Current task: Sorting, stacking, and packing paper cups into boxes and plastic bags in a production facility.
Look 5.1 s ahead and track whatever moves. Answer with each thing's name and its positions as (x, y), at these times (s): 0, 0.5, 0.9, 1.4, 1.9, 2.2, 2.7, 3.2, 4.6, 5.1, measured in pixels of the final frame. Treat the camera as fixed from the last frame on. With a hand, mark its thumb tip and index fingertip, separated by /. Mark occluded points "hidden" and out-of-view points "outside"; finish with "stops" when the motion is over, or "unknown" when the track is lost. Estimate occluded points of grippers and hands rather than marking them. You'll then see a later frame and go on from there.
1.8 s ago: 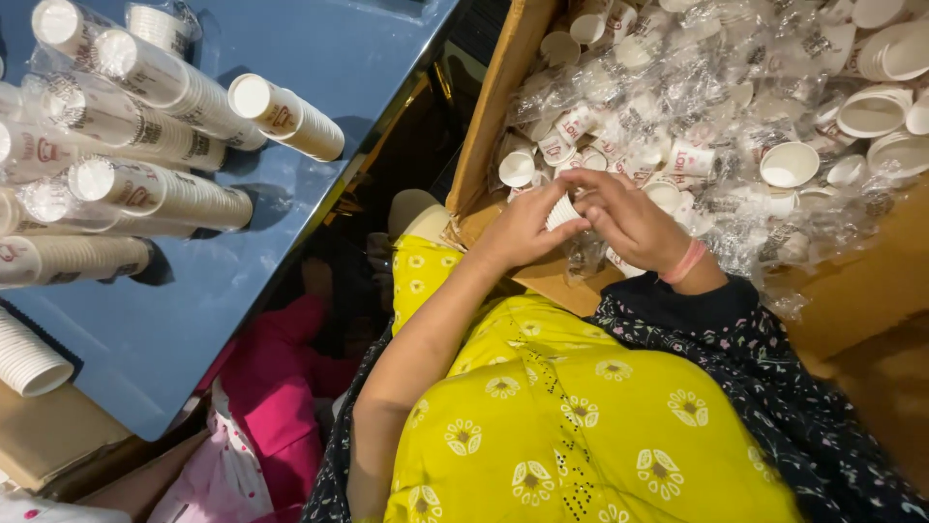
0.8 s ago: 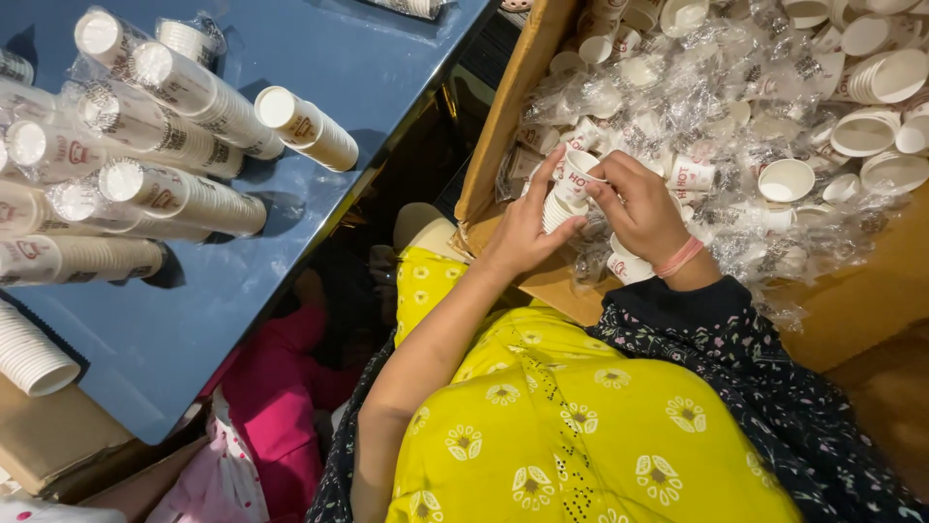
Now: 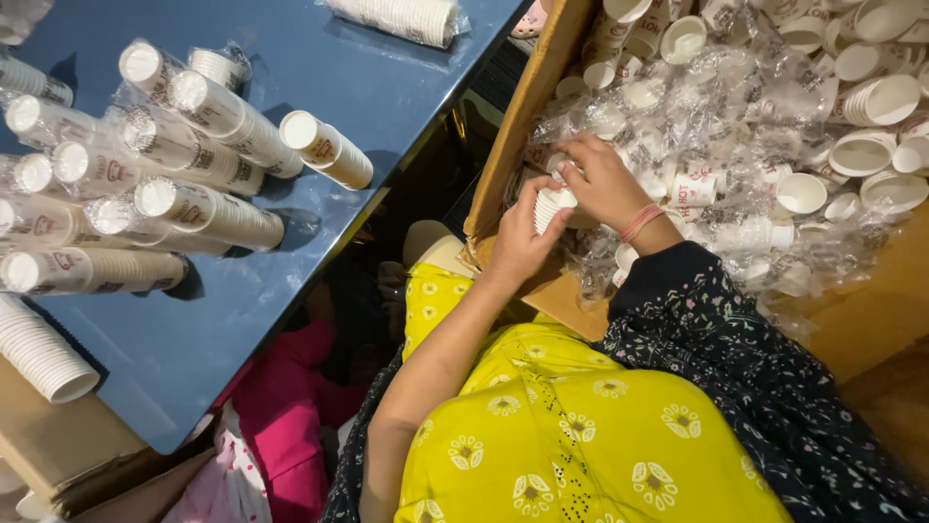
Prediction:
stack of white paper cups: (552, 208) (561, 205) (557, 216) (570, 219) (573, 219) (574, 226) (575, 233) (577, 243) stops
short stack of HOT-printed cups: hidden hidden hidden hidden (649, 151) (632, 195) (624, 202) (623, 210) (626, 209) (631, 210)
single paper cup with red print: hidden (658, 133) (583, 163) hidden hidden hidden hidden hidden hidden hidden
left hand: (571, 211)/(556, 185) (576, 209)/(543, 153) (580, 227)/(563, 171) (588, 230)/(577, 193) (590, 233)/(578, 192) (594, 235)/(584, 180) (595, 244)/(590, 189) (596, 260)/(591, 181) (594, 262)/(597, 191) (593, 267)/(599, 196)
right hand: (561, 162)/(556, 148) (666, 165)/(653, 154) (575, 225)/(586, 218) (616, 41)/outside (686, 153)/(673, 140) (652, 212)/(658, 182) (629, 223)/(630, 204) (636, 229)/(638, 207) (637, 230)/(636, 210) (638, 235)/(647, 212)

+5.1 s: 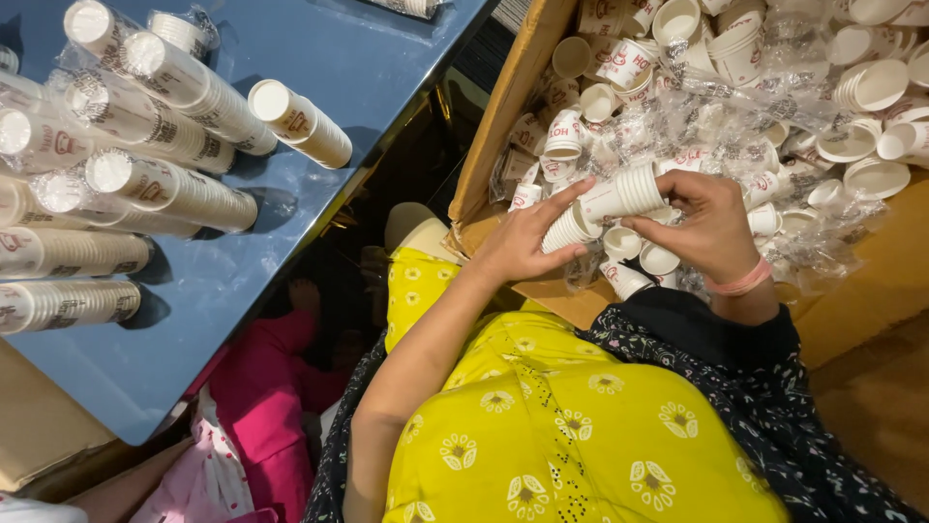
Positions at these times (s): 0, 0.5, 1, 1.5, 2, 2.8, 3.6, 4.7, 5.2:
short stack of HOT-printed cups: (621, 195) (622, 195) (629, 181) (630, 197) (653, 171) (641, 176) (632, 175) (635, 184) (650, 162)
left hand: (582, 254)/(589, 181) (582, 252)/(585, 177) (581, 249)/(582, 172) (584, 250)/(583, 173) (580, 249)/(583, 177) (578, 241)/(574, 168) stops
right hand: (628, 221)/(637, 197) (627, 223)/(634, 195) (651, 207)/(655, 187) (641, 216)/(639, 194) (655, 194)/(653, 171) (654, 201)/(643, 183) (642, 197)/(642, 179) (632, 212)/(643, 187) (667, 184)/(661, 169)

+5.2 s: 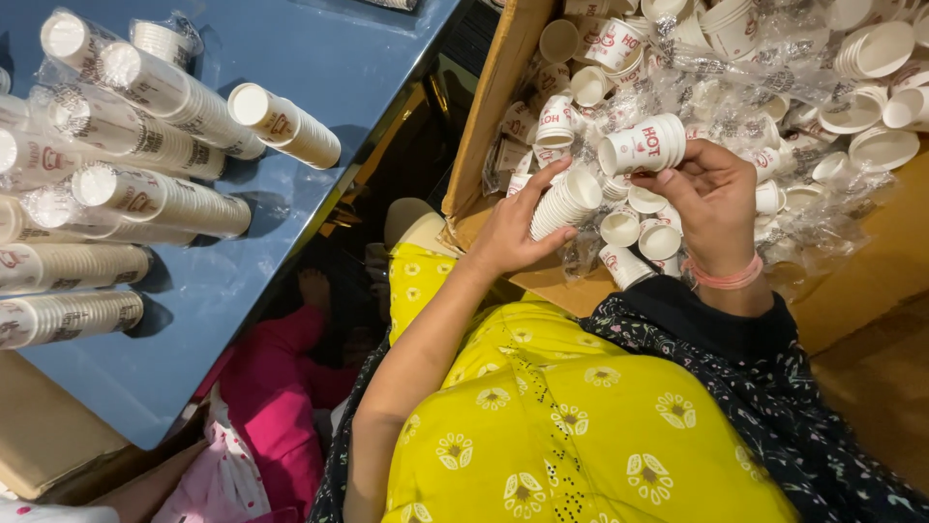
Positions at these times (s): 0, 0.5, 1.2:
short stack of HOT-printed cups: (642, 147) (634, 163) (623, 163)
right hand: (660, 168)/(654, 153) (640, 186)/(648, 166) (649, 180)/(640, 163)

